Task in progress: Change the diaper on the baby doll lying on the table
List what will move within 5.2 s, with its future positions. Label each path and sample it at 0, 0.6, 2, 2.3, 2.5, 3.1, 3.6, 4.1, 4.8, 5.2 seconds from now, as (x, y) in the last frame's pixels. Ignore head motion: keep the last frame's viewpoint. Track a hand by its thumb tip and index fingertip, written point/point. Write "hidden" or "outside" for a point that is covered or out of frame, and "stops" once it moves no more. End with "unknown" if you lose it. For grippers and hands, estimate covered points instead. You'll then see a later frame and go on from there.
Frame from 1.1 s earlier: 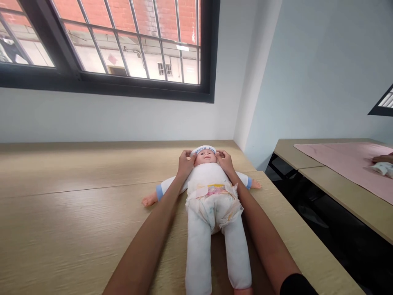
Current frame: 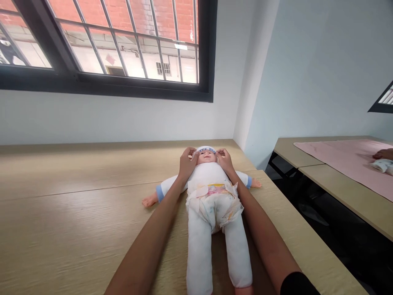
baby doll in white suit: (209, 178) (209, 178) (209, 178) (209, 178) (209, 178) (209, 178) (209, 178) (209, 178) (210, 180) (210, 186)
left hand: (198, 152)/(197, 153) (196, 154)/(194, 155) (195, 165)/(192, 164) (196, 163)/(191, 163) (196, 163)/(192, 163) (197, 166)/(194, 164) (195, 159)/(196, 159) (193, 160)/(192, 159) unknown

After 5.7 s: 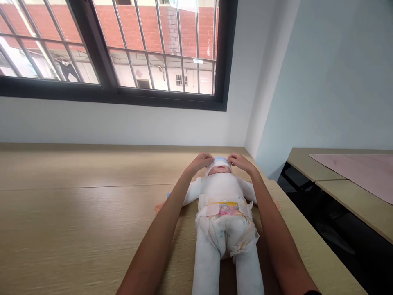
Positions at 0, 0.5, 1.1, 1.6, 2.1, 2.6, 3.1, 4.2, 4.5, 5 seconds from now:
left hand: (215, 161)/(213, 163) (213, 171)/(211, 165) (218, 161)/(211, 162) (213, 157)/(210, 160) (211, 169)/(209, 168) (211, 164)/(208, 163) (212, 167)/(210, 167) (215, 160)/(214, 159) (215, 160)/(214, 160) (210, 163)/(210, 164)
right hand: (229, 161)/(229, 163) (226, 170)/(225, 164) (228, 155)/(227, 157) (225, 160)/(225, 155) (228, 158)/(229, 157) (227, 160)/(229, 159) (230, 165)/(233, 166) (228, 162)/(228, 159) (229, 161)/(228, 160) (230, 164)/(228, 160)

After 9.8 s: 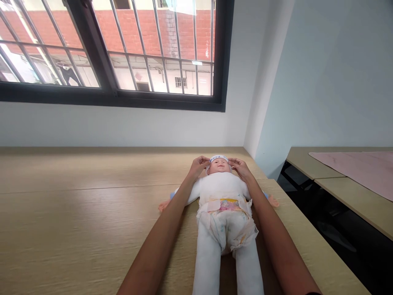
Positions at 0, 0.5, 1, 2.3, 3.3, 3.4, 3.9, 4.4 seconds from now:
left hand: (211, 163)/(210, 162) (210, 163)/(209, 162) (211, 161)/(210, 160) (212, 160)/(210, 160) (210, 161)/(210, 158) (210, 161)/(210, 157) (201, 177)/(196, 191) (210, 196)/(207, 220)
right hand: (228, 163)/(228, 160) (228, 163)/(229, 160) (231, 161)/(230, 158) (227, 161)/(228, 160) (227, 161)/(229, 160) (227, 161)/(230, 160) (243, 177)/(246, 191) (253, 199)/(239, 192)

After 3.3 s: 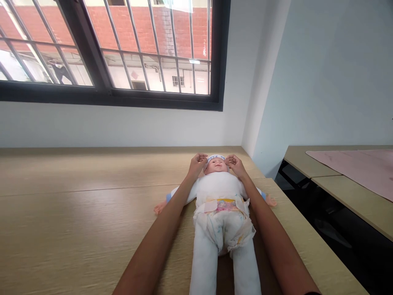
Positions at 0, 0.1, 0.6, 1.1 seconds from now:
left hand: (207, 160)/(207, 158) (208, 161)/(208, 157) (198, 178)/(193, 192) (207, 197)/(204, 221)
right hand: (225, 161)/(227, 160) (225, 161)/(227, 160) (240, 177)/(244, 191) (250, 199)/(236, 192)

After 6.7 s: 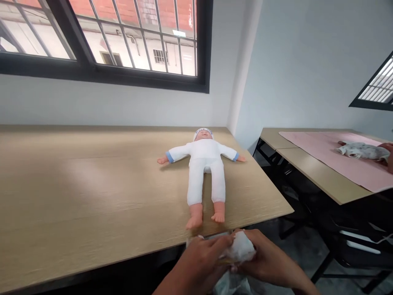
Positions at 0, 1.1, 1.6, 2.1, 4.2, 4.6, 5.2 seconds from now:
baby doll in white suit: (205, 153) (205, 153) (198, 160) (196, 151) (198, 157) stops
white diaper with colorful print: (230, 250) (213, 219) (274, 201) hidden hidden (201, 184) (201, 184)
right hand: (232, 277)/(220, 252) (231, 213)/(229, 206) (283, 181)/(281, 175) unknown

